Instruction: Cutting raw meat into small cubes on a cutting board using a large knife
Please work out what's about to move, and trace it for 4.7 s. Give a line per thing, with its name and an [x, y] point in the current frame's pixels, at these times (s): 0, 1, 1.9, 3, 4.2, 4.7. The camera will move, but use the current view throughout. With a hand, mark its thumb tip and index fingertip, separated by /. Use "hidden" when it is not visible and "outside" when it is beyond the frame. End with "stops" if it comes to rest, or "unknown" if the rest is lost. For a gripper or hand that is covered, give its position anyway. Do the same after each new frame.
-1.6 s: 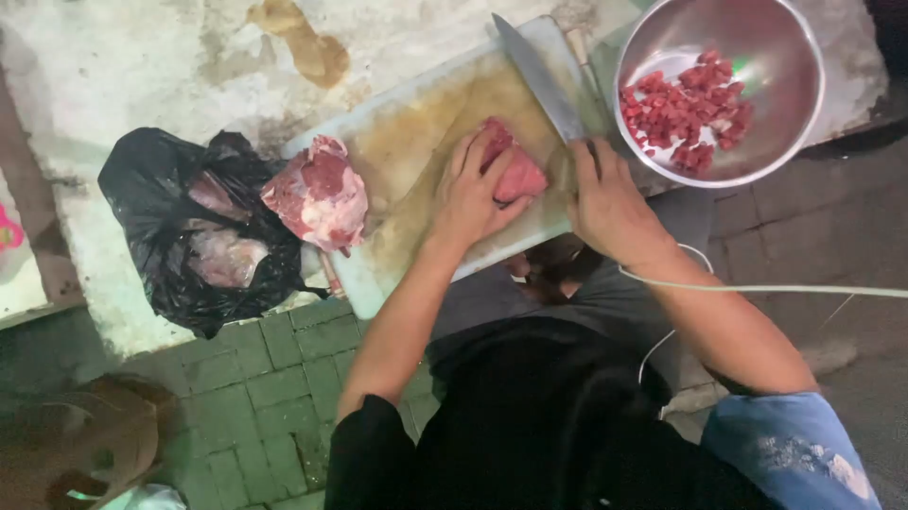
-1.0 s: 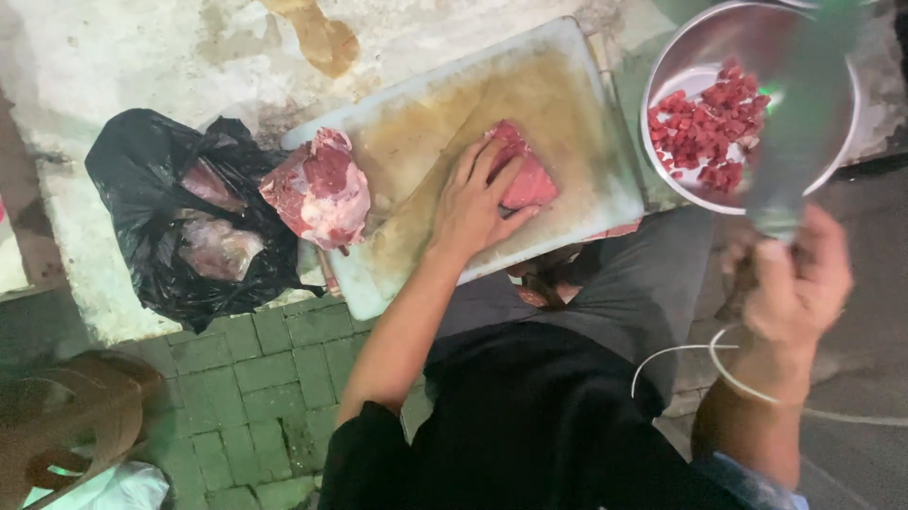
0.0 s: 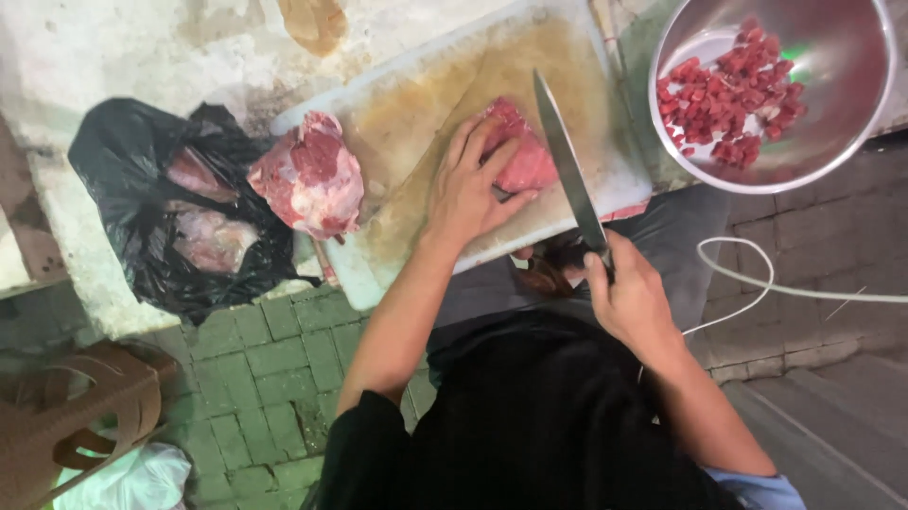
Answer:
large kitchen knife: [575, 184] [559, 171] [522, 119] [565, 134] [550, 179] [545, 174]
lean wedge of red meat: [518, 150] [513, 144] [514, 139] [517, 145] [509, 133] [506, 140]
left hand: [539, 191]/[521, 138] [536, 185]/[524, 138] [533, 178]/[524, 132] [537, 183]/[522, 146] [533, 168]/[521, 131] [533, 169]/[520, 131]
right hand: [589, 256]/[598, 235] [590, 237]/[600, 225] [564, 191]/[570, 181] [596, 208]/[609, 194] [596, 247]/[605, 243] [578, 234]/[589, 215]

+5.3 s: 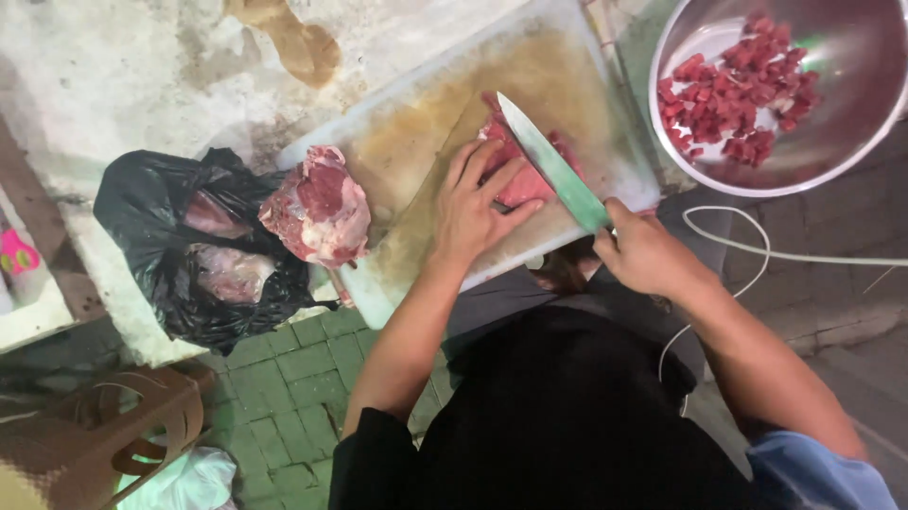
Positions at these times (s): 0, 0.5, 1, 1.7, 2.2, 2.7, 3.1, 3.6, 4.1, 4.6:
large kitchen knife: [563, 178] [585, 191] [557, 198] [508, 152] [549, 176] [567, 199] [606, 189] [612, 202] [652, 205] [615, 217]
lean wedge of red meat: [514, 166] [517, 177] [511, 171] [504, 157] [507, 157] [514, 177] [513, 185] [434, 207] [409, 200] [409, 200]
bunch of meat strips and diced bits: [562, 147] [562, 147] [562, 147] [562, 147] [562, 147] [562, 147] [562, 147] [562, 147] [557, 168] [530, 186]
left hand: [541, 203]/[524, 166] [542, 209]/[524, 177] [541, 204]/[523, 171] [535, 187]/[517, 150] [538, 195]/[517, 156] [539, 210]/[521, 174] [536, 218]/[532, 173] [465, 237]/[450, 198] [549, 188]/[591, 170] [546, 200]/[537, 171]
right hand: [597, 241]/[606, 220] [622, 263]/[633, 252] [601, 266]/[609, 258] [556, 225]/[563, 192] [589, 255]/[600, 238] [598, 268]/[609, 245] [629, 260]/[634, 244] [640, 274]/[643, 263] [666, 282]/[667, 283] [639, 285]/[648, 276]

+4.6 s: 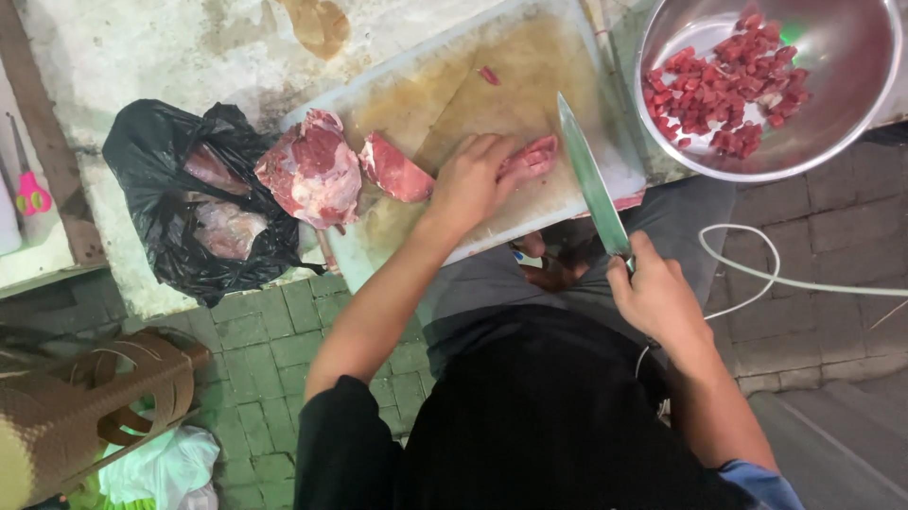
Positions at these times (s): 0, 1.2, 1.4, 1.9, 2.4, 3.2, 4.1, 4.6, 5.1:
large kitchen knife: [597, 195] [582, 210] [578, 206] [551, 147] [552, 166] [555, 189] [558, 203] [522, 156] [521, 149]
left hand: [530, 175]/[523, 145] [542, 173]/[540, 159] [542, 168]/[542, 155] [542, 170]/[544, 156] [539, 183]/[539, 170] [536, 172]/[534, 159] [532, 183]/[528, 173] [531, 179]/[528, 168] [521, 179]/[517, 171]
right hand: [615, 263]/[627, 257] [611, 278]/[620, 279] [608, 275]/[617, 276] [575, 223]/[587, 208] [580, 237]/[593, 229] [588, 249]/[599, 247] [600, 267]/[606, 262] [555, 221]/[566, 216] [556, 212]/[572, 207]

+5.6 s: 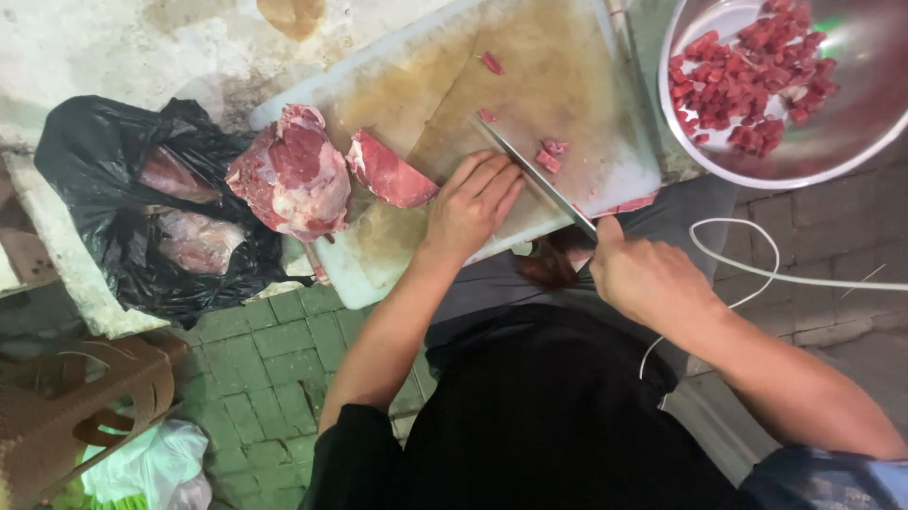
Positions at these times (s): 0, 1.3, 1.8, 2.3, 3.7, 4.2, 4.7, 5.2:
large kitchen knife: [553, 193] [536, 194] [490, 137] [510, 172] [541, 183] [531, 182] [499, 123] [550, 205]
bunch of meat strips and diced bits: [539, 162] [534, 161] [532, 154] [533, 170] [548, 151] [542, 140] [539, 145] [543, 148]
left hand: [526, 180]/[522, 170] [518, 182]/[514, 179] [520, 194]/[516, 191] [516, 195]/[511, 190] [529, 194]/[526, 187] [525, 183]/[523, 179] [524, 197]/[515, 188] [520, 192]/[517, 186]
right hand: [603, 254]/[615, 255] [586, 255]/[594, 246] [538, 188]/[552, 176] [563, 237]/[574, 224] [589, 246]/[603, 239] [571, 245]/[583, 237] [552, 193]/[567, 177] [604, 267]/[616, 260]

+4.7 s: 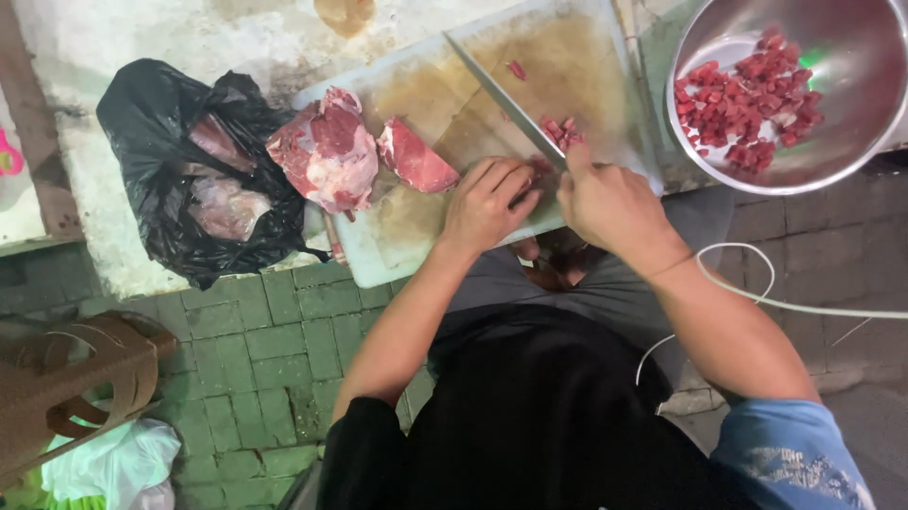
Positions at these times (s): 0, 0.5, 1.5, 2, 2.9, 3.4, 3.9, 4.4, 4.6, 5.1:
large kitchen knife: [522, 119] [562, 199] [556, 160] [549, 164] [558, 193] [504, 135] [543, 184] [533, 179] [514, 157] [615, 187]
left hand: [541, 184]/[533, 176] [537, 180]/[534, 175] [546, 175]/[541, 166] [542, 167]/[540, 160] [534, 173]/[530, 170] [532, 173]/[528, 170] [527, 177]/[524, 174] [524, 173]/[521, 173] [527, 176]/[524, 174] [548, 160]/[537, 116]
right hand: [565, 185]/[580, 173] [609, 258]/[620, 253] [592, 222]/[606, 217] [585, 231]/[596, 233] [604, 252]/[614, 251] [548, 194]/[562, 191] [583, 244]/[594, 237] [574, 242]/[583, 238] [555, 217]/[569, 214] [615, 241]/[602, 236]

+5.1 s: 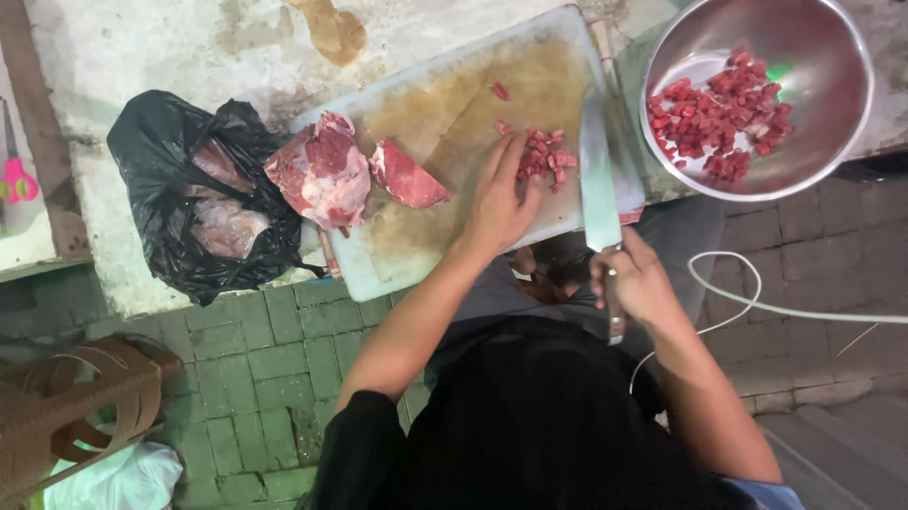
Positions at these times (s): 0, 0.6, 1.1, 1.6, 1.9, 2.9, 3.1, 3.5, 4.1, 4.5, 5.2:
large kitchen knife: [600, 198] [541, 230] [708, 216] [809, 208] [691, 197] [590, 213] [584, 211] [557, 214] [549, 212] [539, 200] [564, 158]
bunch of meat strips and diced bits: [543, 156] [545, 150] [751, 123] [738, 131] hidden hidden hidden hidden hidden hidden hidden
small sliver of red meat: [499, 91] [499, 91] [499, 91] [500, 95] [500, 97] [510, 176] [509, 174] [509, 172] [504, 179] [501, 170] [493, 175]
left hand: [535, 175]/[523, 134] [555, 139]/[550, 110] [763, 16]/outside [670, 29]/[675, 16] [487, 97]/[501, 101] [517, 181]/[519, 166] [509, 187]/[508, 164] [509, 174]/[514, 172] [506, 173]/[506, 170] [501, 164]/[503, 163] [499, 173]/[498, 164]
right hand: [603, 250]/[590, 246] [529, 251]/[525, 241] [668, 289]/[679, 297] [725, 282]/[743, 293] [651, 275]/[668, 278] [598, 277]/[608, 264] [593, 279]/[603, 265] [579, 275]/[582, 251] [583, 270]/[584, 249] [580, 258]/[589, 254] [589, 215]/[596, 209]

